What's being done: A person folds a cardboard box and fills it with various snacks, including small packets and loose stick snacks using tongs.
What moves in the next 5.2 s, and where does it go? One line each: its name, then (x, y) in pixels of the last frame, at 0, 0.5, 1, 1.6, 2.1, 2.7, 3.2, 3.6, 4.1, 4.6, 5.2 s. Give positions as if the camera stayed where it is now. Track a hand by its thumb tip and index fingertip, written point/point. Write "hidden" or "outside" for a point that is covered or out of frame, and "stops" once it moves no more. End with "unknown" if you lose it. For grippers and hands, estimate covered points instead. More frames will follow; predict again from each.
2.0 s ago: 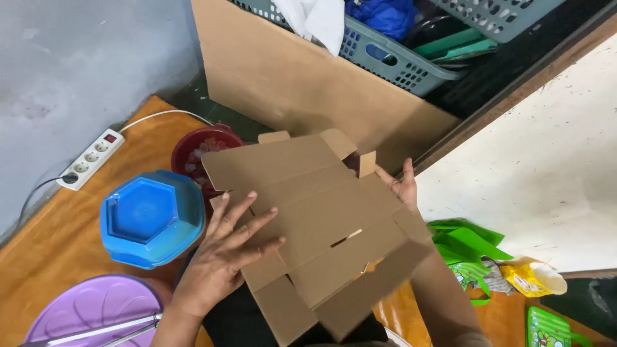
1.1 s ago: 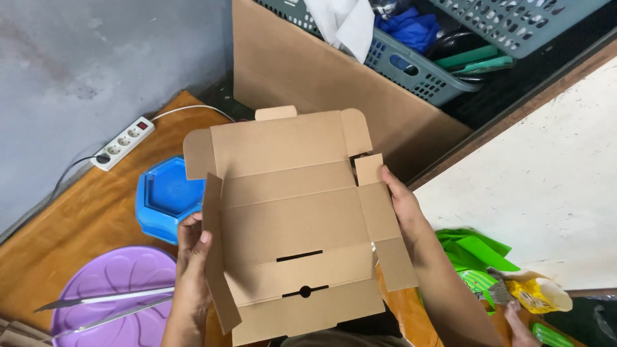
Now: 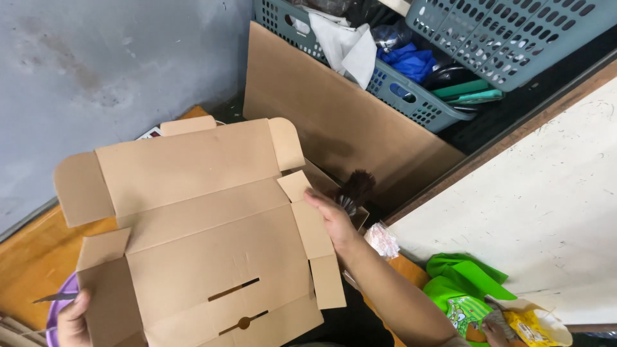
brown cardboard folding box: (207, 236) (167, 256) (167, 248) (136, 230) (128, 220) (190, 259) (132, 245) (236, 280) (270, 263) (267, 257) (273, 255)
left hand: (87, 292)/(109, 272) outside/(36, 283) (54, 285)/(49, 268) (24, 289)/(27, 280) outside/(20, 280) (65, 284)/(82, 265) outside/(67, 331) outside/(64, 314) (168, 262)/(170, 239) (182, 230)/(191, 222) (197, 217)/(201, 215)
right hand: (308, 202)/(305, 191) (273, 191)/(268, 183) (258, 181)/(258, 176) (296, 143)/(265, 159) (259, 165)/(257, 166) (261, 143)/(241, 160) (349, 191)/(266, 174) (315, 197)/(308, 169) (334, 187)/(327, 183) (325, 174)/(311, 188) (306, 178)/(298, 191)

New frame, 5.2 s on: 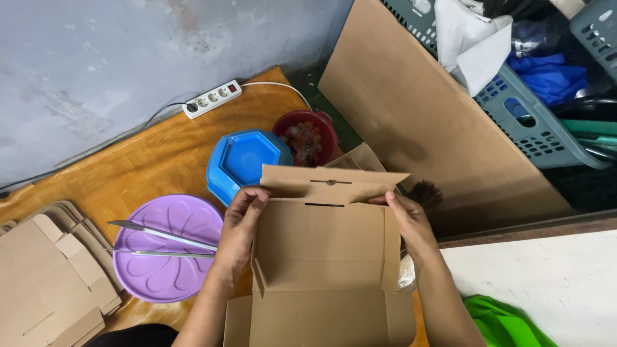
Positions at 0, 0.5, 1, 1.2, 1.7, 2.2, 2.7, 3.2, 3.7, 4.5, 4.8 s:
brown cardboard folding box: (325, 258) (324, 263) (324, 268) (323, 270) (318, 273) (314, 208) (298, 144) (310, 180) (218, 129) (370, 120) (363, 127)
left hand: (260, 194)/(265, 193) (262, 191)/(265, 184) (248, 191)/(270, 195) (264, 198)/(268, 200) (303, 210)/(301, 205) (264, 171)/(262, 168) (281, 213)/(267, 212) (227, 208)/(225, 172) (166, 195)/(160, 171) (343, 157)/(329, 142) (328, 163)/(317, 151)
right hand: (384, 189)/(369, 199) (418, 190)/(389, 192) (411, 198)/(368, 198) (389, 204)/(371, 194) (372, 205)/(365, 198) (403, 164)/(426, 126) (335, 211)/(360, 179) (379, 198)/(378, 179) (406, 189)/(396, 189) (419, 256)/(419, 257) (425, 269)/(425, 268)

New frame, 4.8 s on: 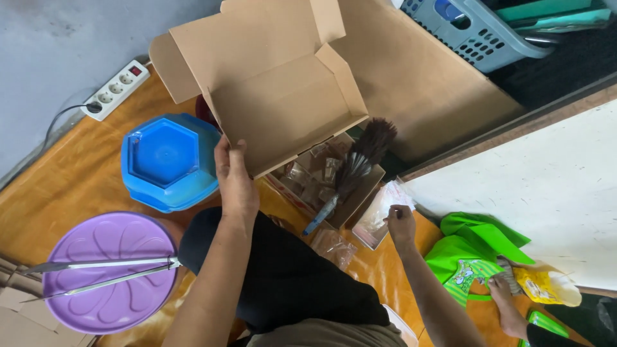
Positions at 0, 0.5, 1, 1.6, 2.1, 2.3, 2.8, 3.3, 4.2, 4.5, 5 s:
brown cardboard folding box: (270, 85) (266, 87) (267, 85) (274, 84) (289, 82) (291, 82) (155, 92) (125, 130) (151, 205) stops
left hand: (239, 140)/(228, 128) (248, 138)/(236, 128) (254, 125)/(241, 122) (250, 123)/(239, 119) (246, 119)/(240, 113) (231, 131)/(230, 120) (175, 191)/(153, 185) (84, 234)/(70, 209) outside/(32, 290) (9, 314)/(36, 294) (25, 291)/(45, 291)
right hand: (393, 210)/(393, 208) (387, 201)/(386, 201) (377, 216)/(376, 216) (305, 173)/(309, 166) (359, 153)/(356, 151) (379, 136)/(358, 138) (211, 149)/(229, 118) (236, 137)/(210, 135) (171, 170)/(167, 184) (174, 167)/(175, 173) (202, 154)/(178, 148)

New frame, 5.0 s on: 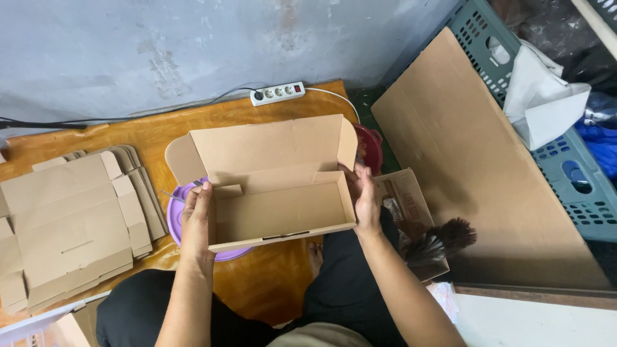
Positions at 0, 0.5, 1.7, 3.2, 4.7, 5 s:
brown cardboard folding box: (273, 183) (276, 182) (291, 188) (312, 145) stops
left hand: (206, 184)/(210, 192) (163, 195)/(196, 173) (214, 165)/(224, 162) (226, 242)/(217, 230) (251, 311)/(214, 292) (233, 297)/(216, 290)
right hand: (369, 167)/(349, 154) (353, 165)/(348, 167) (362, 153)/(351, 147) (475, 240)/(471, 237) (374, 214)/(378, 212) (364, 213)/(373, 207)

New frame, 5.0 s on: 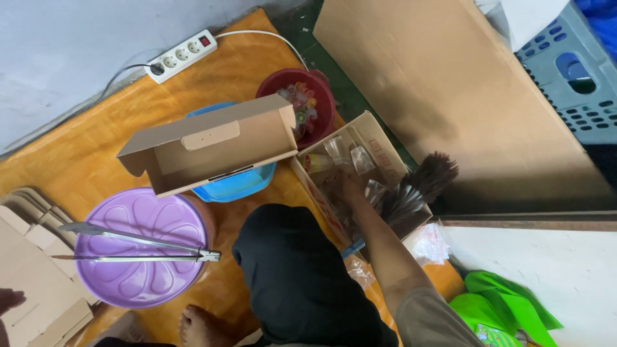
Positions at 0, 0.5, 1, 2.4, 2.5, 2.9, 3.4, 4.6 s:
sealed clear water cup with red label: hidden (334, 173) (344, 184) (234, 145) (233, 146) (245, 153) (231, 148) (250, 146)
left hand: (212, 312)/(191, 312) (191, 310)/(188, 314) (102, 271)/(104, 259) (164, 157)/(122, 141) (162, 156)/(127, 136) (158, 157)/(129, 128) (141, 164)/(117, 134) (146, 169)/(118, 156)
right hand: (326, 184)/(336, 171) (329, 181)/(335, 167) (341, 211)/(362, 162) (237, 158)/(235, 121) (238, 158)/(231, 122) (254, 163)/(237, 128) (226, 161)/(218, 129) (276, 159)/(290, 137)

